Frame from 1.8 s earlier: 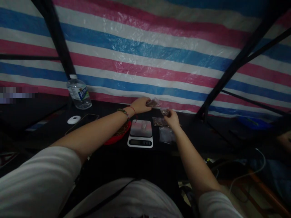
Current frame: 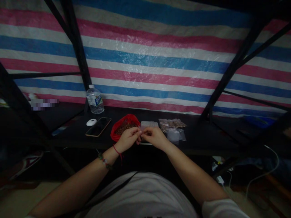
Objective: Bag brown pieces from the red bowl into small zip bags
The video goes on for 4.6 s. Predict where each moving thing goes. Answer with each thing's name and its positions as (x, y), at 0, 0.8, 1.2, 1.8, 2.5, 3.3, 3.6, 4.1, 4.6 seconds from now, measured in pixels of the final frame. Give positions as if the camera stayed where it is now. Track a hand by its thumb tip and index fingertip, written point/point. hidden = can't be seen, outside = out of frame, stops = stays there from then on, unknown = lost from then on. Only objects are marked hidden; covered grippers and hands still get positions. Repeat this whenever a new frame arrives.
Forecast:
small zip bag of brown pieces: (140, 134) (142, 138) (142, 137) (136, 131) (127, 117) (124, 120) (125, 119) (131, 116) (178, 130)
left hand: (143, 133)/(141, 137) (144, 135)/(142, 140) (141, 136)/(141, 140) (131, 126)/(130, 132) (120, 123)/(121, 124) (116, 125)/(119, 120) (119, 122)/(122, 122) (119, 124)/(122, 120) (122, 125)/(125, 123)
right hand: (141, 137)/(141, 137) (141, 139)/(144, 141) (142, 138)/(146, 142) (143, 128)/(142, 122) (133, 113)/(131, 112) (128, 112)/(126, 112) (129, 112)/(126, 111) (137, 111)/(136, 110) (184, 129)/(179, 124)

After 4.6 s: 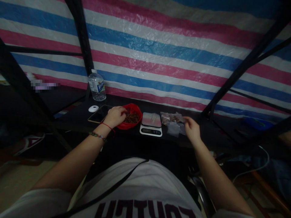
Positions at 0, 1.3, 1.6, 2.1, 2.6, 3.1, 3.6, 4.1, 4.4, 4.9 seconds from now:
small zip bag of brown pieces: (174, 117) (169, 109) (148, 113) (143, 120) (142, 128) (143, 131) (142, 122) (134, 108) (128, 104) (135, 105)
left hand: (124, 114)/(127, 112) (131, 113)/(135, 110) (141, 117)/(142, 114) (141, 118)/(139, 123) (146, 125)/(143, 129) (143, 130)/(141, 132) (139, 122)/(140, 125) (126, 110)/(124, 111) (124, 110)/(122, 103) (125, 117)/(124, 113)
right hand: (186, 123)/(182, 118) (174, 107)/(171, 107) (155, 108)/(154, 107) (154, 115)/(154, 115) (141, 130)/(145, 130) (146, 129)/(148, 134) (145, 123)/(147, 114) (141, 107)/(140, 105) (135, 100)/(133, 101) (138, 102)/(136, 103)

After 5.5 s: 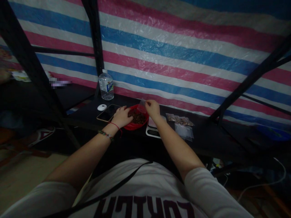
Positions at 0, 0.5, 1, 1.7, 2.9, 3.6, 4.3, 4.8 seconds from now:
small zip bag of brown pieces: (142, 105) (150, 120) (164, 123) (180, 130) stops
small zip bag of brown pieces: (171, 117) (171, 117) (171, 117) (171, 117) (174, 112) (151, 120) (149, 130) (149, 127)
left hand: (133, 116)/(132, 109) (142, 122)/(145, 112) (149, 125)/(151, 116) (148, 127)/(152, 123) (143, 121)/(145, 121) (147, 121)/(145, 124) (151, 128)/(149, 131) (144, 126)/(143, 132)
right hand: (145, 103)/(143, 103) (150, 117)/(150, 116) (163, 123)/(161, 115) (172, 133)/(173, 130) (176, 110)/(174, 111) (157, 116)/(156, 116) (150, 129)/(150, 136) (151, 126)/(154, 132)

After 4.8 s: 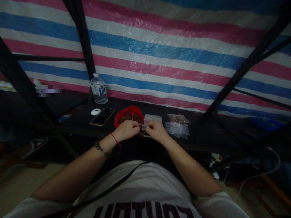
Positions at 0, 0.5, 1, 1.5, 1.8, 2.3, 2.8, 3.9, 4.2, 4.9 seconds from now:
small zip bag of brown pieces: (143, 128) (137, 117) (132, 109) (132, 105) (139, 108) (171, 126) stops
small zip bag of brown pieces: (173, 118) (173, 118) (173, 118) (173, 118) (173, 118) (173, 118) (173, 118) (173, 118) (172, 117) (170, 105)
left hand: (138, 128)/(137, 133) (129, 116)/(130, 121) (122, 116)/(124, 111) (125, 120)/(125, 116) (125, 118)/(128, 114) (131, 122)/(130, 121) (129, 120)/(131, 120) (129, 119)/(130, 120) (129, 119)/(130, 119) (130, 115)/(132, 116)
right hand: (144, 127)/(148, 132) (144, 121)/(144, 119) (137, 107)/(135, 105) (138, 104)/(134, 103) (144, 104)/(142, 102) (174, 128)/(172, 125) (165, 126)/(163, 122) (172, 128)/(170, 125) (173, 117)/(175, 117) (172, 103)/(171, 103)

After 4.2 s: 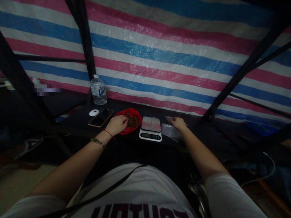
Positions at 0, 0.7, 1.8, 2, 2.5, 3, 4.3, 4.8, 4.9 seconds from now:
small zip bag of brown pieces: (170, 120) (169, 108) (148, 134) (143, 131) (142, 136) (142, 136) (131, 107) (133, 108) (134, 108)
left hand: (128, 121)/(129, 121) (129, 117)/(131, 117) (140, 134)/(137, 138) (141, 130)/(138, 134) (146, 135)/(142, 139) (141, 135)/(139, 140) (131, 126)/(129, 126) (129, 129)/(127, 130) unknown
right hand: (171, 120)/(173, 120) (171, 106)/(169, 106) (148, 126)/(148, 129) (152, 121)/(152, 123) (142, 137)/(144, 142) (145, 135)/(148, 140) (135, 104)/(134, 105) (137, 104)/(136, 107) (137, 104)/(136, 107)

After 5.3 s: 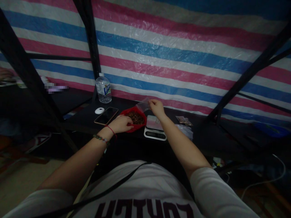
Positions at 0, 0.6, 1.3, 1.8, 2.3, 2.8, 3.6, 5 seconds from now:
small zip bag of brown pieces: (143, 105) (174, 129) (175, 129) (175, 129) hidden hidden hidden hidden
small zip bag of brown pieces: (182, 120) (182, 120) (181, 119) (172, 107) (150, 126) (149, 135) (150, 129) (131, 113)
left hand: (133, 127)/(132, 127) (135, 127)/(133, 127) (135, 127)/(133, 127) (141, 122)/(141, 121) (147, 126)/(144, 132) (152, 134)/(147, 138) (144, 130)/(143, 135) (135, 121)/(126, 106)
right hand: (149, 102)/(147, 103) (175, 130)/(173, 130) (180, 120)/(183, 117) (173, 112)/(174, 105) (154, 126)/(153, 120) (147, 137)/(148, 139) (154, 129)/(154, 134) (133, 108)/(131, 109)

